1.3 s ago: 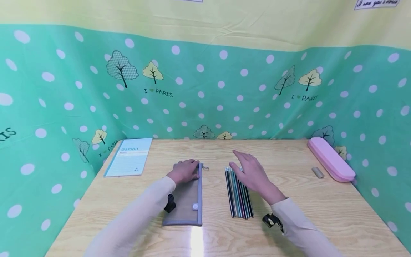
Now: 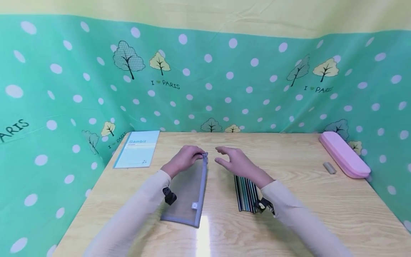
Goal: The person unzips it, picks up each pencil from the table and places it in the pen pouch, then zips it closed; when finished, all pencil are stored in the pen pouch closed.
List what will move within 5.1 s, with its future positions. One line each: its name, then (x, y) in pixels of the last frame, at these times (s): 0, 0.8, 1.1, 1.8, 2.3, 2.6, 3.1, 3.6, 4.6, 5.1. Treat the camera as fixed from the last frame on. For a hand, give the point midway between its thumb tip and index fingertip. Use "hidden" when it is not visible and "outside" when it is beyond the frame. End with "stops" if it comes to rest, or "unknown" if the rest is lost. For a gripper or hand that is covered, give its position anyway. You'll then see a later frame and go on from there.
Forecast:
gray mesh zipper pen pouch: (188, 191) (191, 188) (192, 187) (194, 187) (201, 183) (200, 182) (197, 180) (195, 179) (202, 174) (205, 168)
left hand: (202, 156) (203, 152) (202, 151) (201, 150) (194, 145) (191, 145) (187, 144) (183, 143) (182, 141) (190, 147)
right hand: (213, 155) (204, 155) (205, 152) (208, 153) (213, 164) (213, 170) (216, 182) (221, 192) (227, 183) (220, 183)

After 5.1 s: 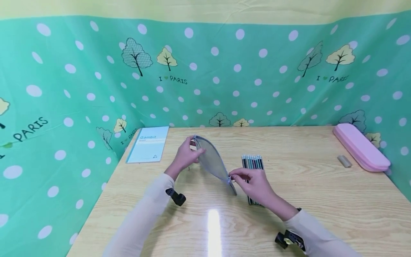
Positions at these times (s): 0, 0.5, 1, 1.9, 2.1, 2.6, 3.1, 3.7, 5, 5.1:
gray mesh zipper pen pouch: (214, 163) (209, 164) (209, 167) (206, 169) (207, 170) (206, 171) (206, 171) (206, 172) (218, 172) (218, 172)
dark pencil with white tip: hidden hidden (265, 180) (265, 180) (265, 181) (267, 182) (269, 181) (266, 171) (248, 158) (249, 158)
left hand: (198, 143) (202, 162) stops
right hand: (229, 177) (225, 178) (261, 159) (262, 169) (262, 172) (262, 174) (264, 170) (262, 159) (246, 143) (246, 143)

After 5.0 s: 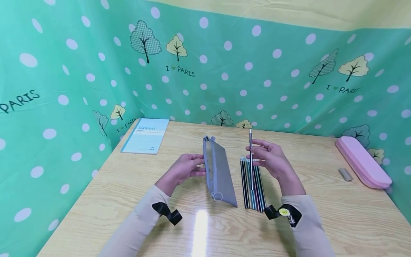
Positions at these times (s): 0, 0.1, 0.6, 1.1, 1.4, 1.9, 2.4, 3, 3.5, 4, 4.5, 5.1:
dark pencil with white tip: (251, 160) (252, 160) (250, 159) (242, 164) (240, 165) (233, 166) (224, 164) (216, 156) (217, 154) (215, 155) (215, 157) hidden
right hand: (250, 145) (251, 145) (249, 145) (241, 149) (237, 150) (231, 151) (221, 149) (214, 142) stops

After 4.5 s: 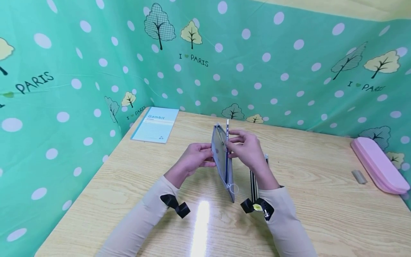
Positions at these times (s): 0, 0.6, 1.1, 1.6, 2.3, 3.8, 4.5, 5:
right hand: (225, 138) (227, 137) (266, 139) (272, 152) (272, 157) (271, 163) (269, 166) (268, 167)

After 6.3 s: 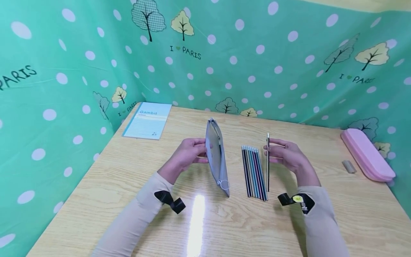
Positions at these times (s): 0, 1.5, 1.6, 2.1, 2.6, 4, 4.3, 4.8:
dark pencil with white tip: (268, 163) (258, 159) (256, 159) (251, 158) (255, 157) (235, 154) (232, 154) (226, 153)
right hand: (267, 145) (257, 139) (256, 139) (250, 136) (254, 135) (233, 132) (230, 133) (223, 131)

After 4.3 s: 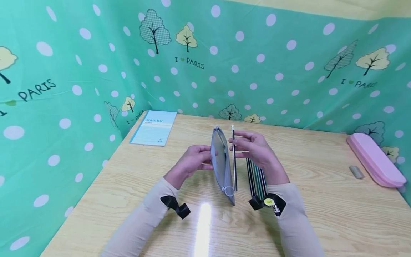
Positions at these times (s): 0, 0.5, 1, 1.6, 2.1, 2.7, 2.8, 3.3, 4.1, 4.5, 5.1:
dark pencil with white tip: (234, 158) (228, 157) (225, 155) (225, 154) (228, 154) (226, 157) (226, 157) (227, 158) hidden hidden hidden
right hand: (232, 137) (226, 136) (224, 134) (226, 134) (230, 133) (226, 137) (226, 138) (225, 139) (243, 133) (256, 139) (257, 140)

